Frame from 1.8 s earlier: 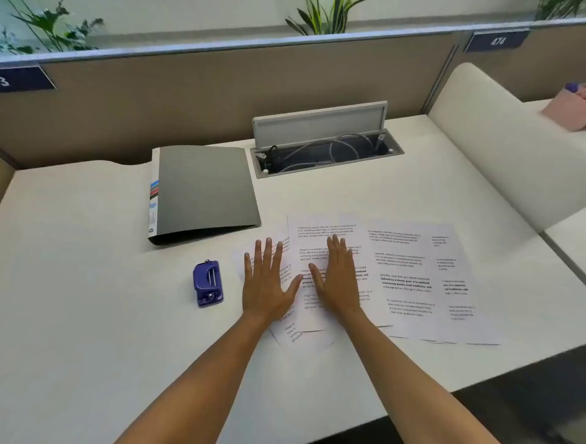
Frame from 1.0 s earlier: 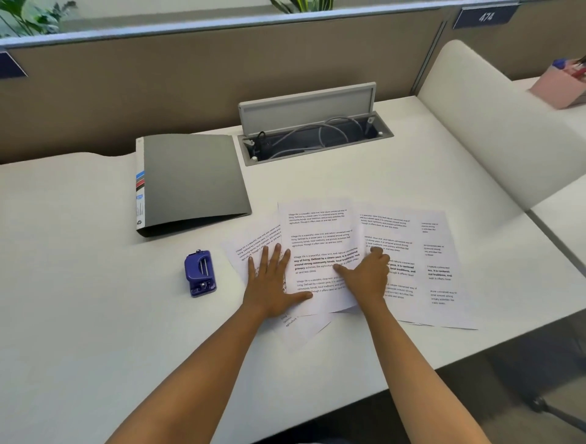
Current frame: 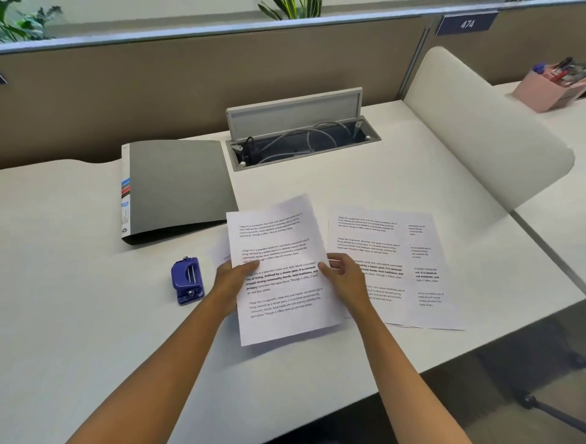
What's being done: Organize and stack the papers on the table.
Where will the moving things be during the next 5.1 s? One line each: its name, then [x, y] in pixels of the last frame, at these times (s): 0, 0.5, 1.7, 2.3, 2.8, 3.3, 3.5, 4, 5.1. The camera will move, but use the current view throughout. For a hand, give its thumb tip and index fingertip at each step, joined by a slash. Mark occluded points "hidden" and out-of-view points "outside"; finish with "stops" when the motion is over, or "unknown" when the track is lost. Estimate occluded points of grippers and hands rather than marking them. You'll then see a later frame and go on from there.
printed paper sheet: [281, 271] [274, 282] [278, 280] [236, 291] hidden hidden hidden hidden hidden
printed paper sheet: [371, 265] [368, 264] [352, 238] [276, 275] [264, 269] [256, 217] [256, 202] [248, 230] [189, 223]
printed paper sheet: [220, 254] [220, 254] [220, 254] [220, 254] [220, 254] [220, 254] [220, 254] [220, 254] [278, 291]
left hand: [259, 266]/[257, 259] [253, 272]/[251, 265] [252, 271]/[250, 265] [225, 252]/[243, 262] [253, 263]/[251, 254] [243, 234]/[241, 219] [240, 223]/[236, 205] [234, 222]/[225, 211] [195, 231]/[183, 232]
right hand: [320, 265]/[327, 258] [364, 269]/[418, 262] [353, 216]/[356, 210] [309, 265]/[314, 258] [300, 257]/[324, 241] [299, 221]/[296, 205] [295, 212]/[296, 193] [286, 232]/[287, 209] [281, 275]/[311, 245]

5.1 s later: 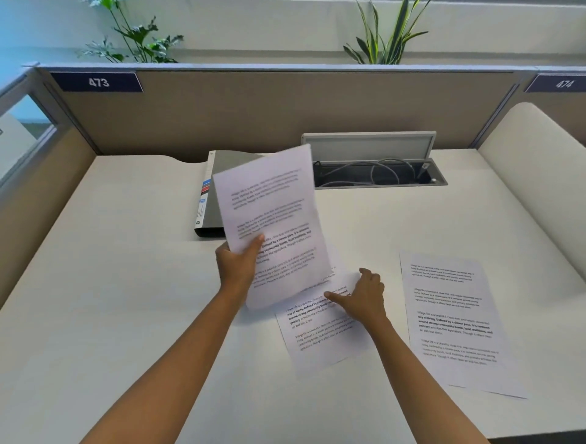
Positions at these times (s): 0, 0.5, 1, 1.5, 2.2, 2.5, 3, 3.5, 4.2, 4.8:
printed paper sheet: [272, 227] [233, 213] [235, 221] [254, 204] hidden hidden hidden hidden hidden hidden
printed paper sheet: [318, 311] [321, 297] [363, 258] [313, 248] [326, 231] [326, 242] [326, 246] [328, 245] [334, 251] [327, 295]
left hand: [262, 236]/[250, 235] [224, 220]/[214, 218] [229, 227]/[220, 225] [269, 222]/[282, 232] [298, 245]/[294, 231] [302, 242]/[295, 227] [304, 243]/[293, 231] [305, 253]/[294, 237] [312, 269]/[304, 257] [311, 299]/[306, 290]
right hand: [325, 295]/[359, 273] [339, 290]/[357, 282] [389, 265]/[387, 266] [352, 245]/[352, 252] [342, 246]/[350, 232] [343, 249]/[350, 232] [341, 254]/[345, 238] [341, 260]/[346, 244] [343, 277]/[346, 266] [436, 303]/[481, 297]

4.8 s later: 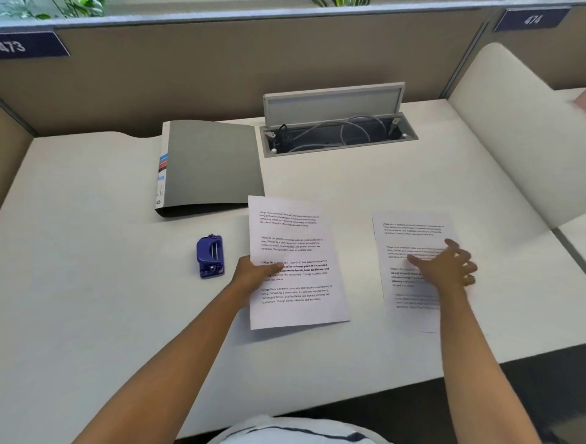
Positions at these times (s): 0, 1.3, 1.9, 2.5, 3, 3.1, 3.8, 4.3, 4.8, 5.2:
printed paper sheet: [421, 270] [342, 214] [293, 270] [291, 259] [289, 270] [292, 274] [283, 189] [285, 198] [287, 199] [283, 207]
left hand: [284, 268]/[279, 260] [277, 271]/[273, 263] [269, 249]/[271, 258] [275, 270]/[273, 262] [266, 266]/[266, 262] [266, 272]/[266, 266] [269, 203]/[258, 189] [269, 198]/[257, 181] [270, 204]/[260, 188] [271, 215]/[256, 201]
right hand: [407, 258]/[449, 248] [348, 211]/[349, 200] [308, 252]/[328, 243] [312, 249]/[332, 233] [311, 255]/[324, 247] [312, 260]/[325, 249] [315, 196]/[311, 192] [313, 202]/[314, 191] [311, 210]/[313, 199] [306, 222]/[308, 208]

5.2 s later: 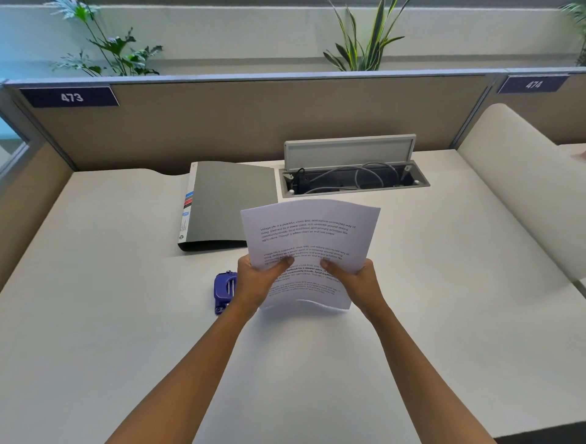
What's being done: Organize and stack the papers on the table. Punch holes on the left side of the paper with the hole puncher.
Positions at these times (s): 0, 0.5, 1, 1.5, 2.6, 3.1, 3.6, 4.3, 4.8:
printed paper sheet: [308, 253] [308, 261] [307, 256] [296, 296] [281, 301] [276, 306] stops
blue hole puncher: [224, 291] [224, 291] [224, 291] [224, 291] [224, 294] [227, 308] stops
left hand: [291, 257]/[278, 243] [291, 271]/[278, 253] [293, 280]/[282, 266] [276, 304]/[270, 294] [226, 290]/[217, 293] [227, 305]/[219, 310] [230, 306]/[220, 309] stops
right hand: [324, 265]/[327, 251] [321, 277]/[324, 260] [321, 280]/[322, 269] [321, 292]/[318, 289] [311, 297]/[306, 294] [306, 303]/[302, 300] stops

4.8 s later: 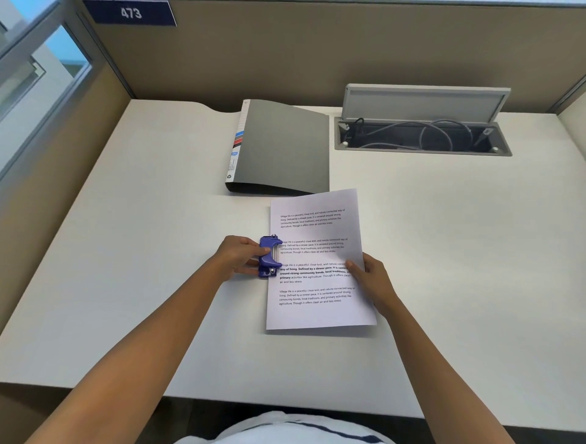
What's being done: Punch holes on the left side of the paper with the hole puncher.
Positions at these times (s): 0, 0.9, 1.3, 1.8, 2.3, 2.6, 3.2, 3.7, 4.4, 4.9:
printed paper sheet: [319, 261] [320, 261] [319, 263] [317, 266] [318, 265] [317, 266] [317, 266] [318, 264] [318, 264] [352, 263]
left hand: [269, 254]/[261, 253] [271, 256]/[263, 255] [273, 244]/[255, 244] [279, 211]/[269, 215] [286, 215]/[270, 212] [286, 215]/[270, 212] [284, 218]/[273, 212] [288, 218]/[279, 213] [279, 241]/[262, 251] [277, 250]/[267, 253]
right hand: [347, 262]/[343, 260] [349, 262]/[343, 259] [348, 261]/[344, 261] [353, 251]/[355, 251] [347, 249]/[345, 255] [348, 248]/[344, 254] [347, 248]/[344, 250] [346, 249]/[346, 250] [352, 256]/[352, 257] [387, 255]/[390, 253]

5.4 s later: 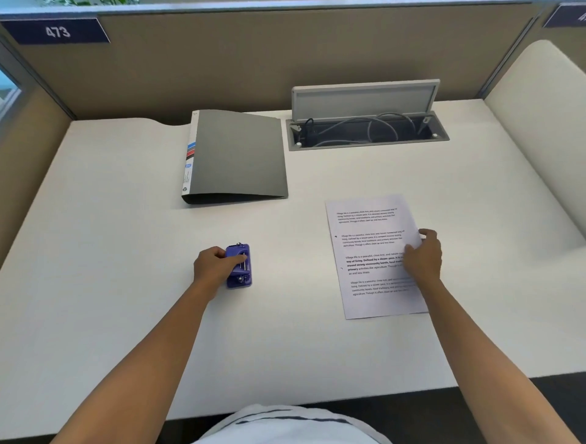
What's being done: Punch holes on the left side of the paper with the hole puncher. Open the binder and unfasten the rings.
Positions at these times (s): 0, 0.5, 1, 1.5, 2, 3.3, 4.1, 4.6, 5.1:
blue hole puncher: [238, 265] [236, 263] [207, 234] [140, 194] [139, 193] [132, 196] stops
gray ring binder: [236, 157] [236, 157] [236, 157] [236, 157] [236, 157] [241, 196] [211, 237] [214, 242] [235, 247]
left hand: [244, 257]/[231, 261] [241, 257]/[228, 260] [209, 228]/[196, 231] [142, 193]/[131, 196] [141, 190]/[123, 188] [196, 217]/[186, 203] [117, 269]/[143, 270] [159, 273]/[179, 286] [207, 258]/[203, 238]
right hand: [411, 248]/[423, 235] [367, 229]/[382, 216] [289, 218]/[298, 204] [290, 213]/[299, 201] [290, 213]/[298, 200] [286, 218]/[297, 205] [280, 270]/[273, 239] [211, 272]/[215, 249] [221, 271]/[222, 257]

